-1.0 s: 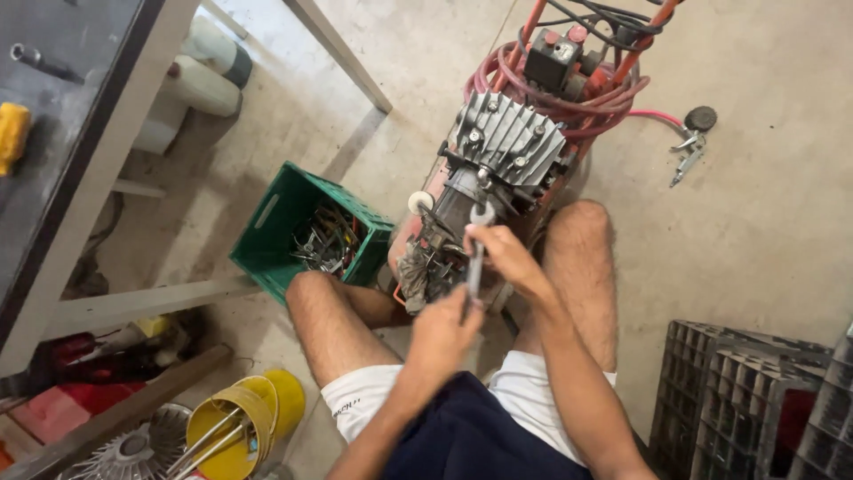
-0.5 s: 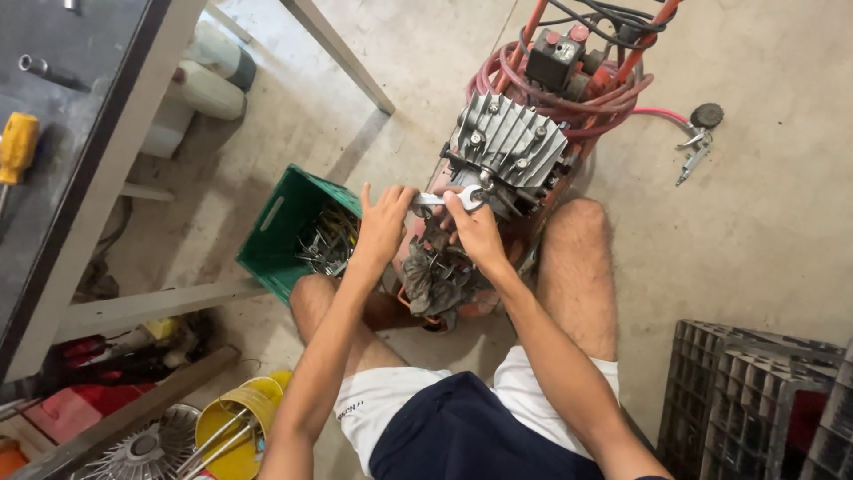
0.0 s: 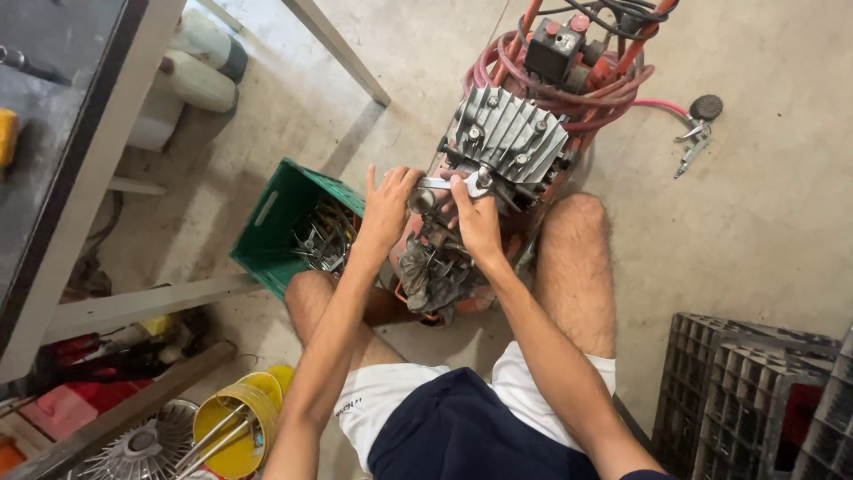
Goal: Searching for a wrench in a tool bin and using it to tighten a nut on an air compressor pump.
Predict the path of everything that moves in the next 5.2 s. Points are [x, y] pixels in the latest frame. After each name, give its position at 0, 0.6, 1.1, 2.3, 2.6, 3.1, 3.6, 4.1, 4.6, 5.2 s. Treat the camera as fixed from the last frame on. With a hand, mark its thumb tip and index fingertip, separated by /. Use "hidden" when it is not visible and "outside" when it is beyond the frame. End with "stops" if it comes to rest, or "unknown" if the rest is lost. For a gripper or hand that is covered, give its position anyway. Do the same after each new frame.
silver open-end wrench: [441, 184] [457, 225] [478, 249] [447, 212] [506, 238] [449, 226] [440, 203] [447, 212] [479, 232] [162, 278]
left hand: [399, 209]/[419, 176] [444, 257]/[436, 251] [481, 301]/[471, 285] [423, 242]/[424, 232] [522, 271]/[506, 279] [426, 265]/[426, 245] [417, 219]/[422, 205] [430, 238]/[426, 228] [476, 260]/[470, 262] [190, 309]/[174, 299]
right hand: [456, 181]/[442, 175] [463, 194]/[454, 221] [472, 210]/[470, 242] [463, 186]/[446, 206] [496, 189]/[490, 224] [458, 206]/[449, 231] [454, 188]/[438, 197] [460, 190]/[443, 209] [478, 198]/[473, 229] [511, 208]/[496, 213]

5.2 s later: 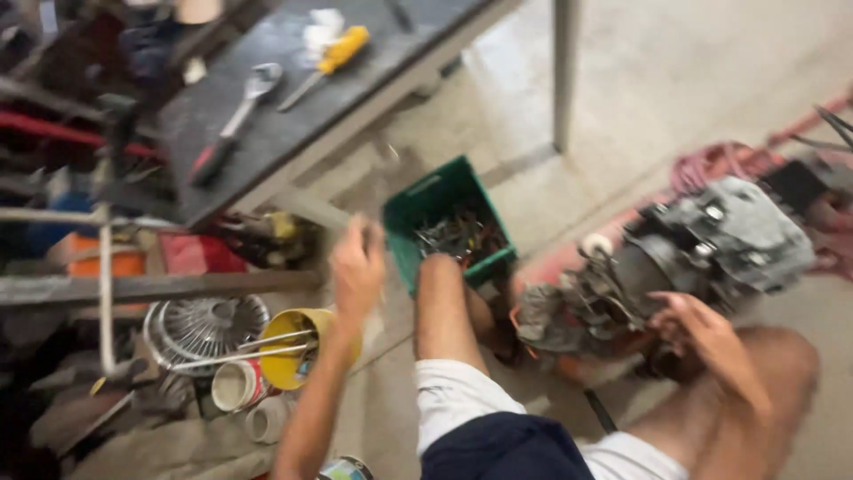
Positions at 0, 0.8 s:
silver open-end wrench: [375, 204] [301, 86]
left hand: [379, 238]/[371, 224] [326, 57]/[306, 62]
right hand: [682, 303]/[656, 300] [773, 308]/[770, 301]

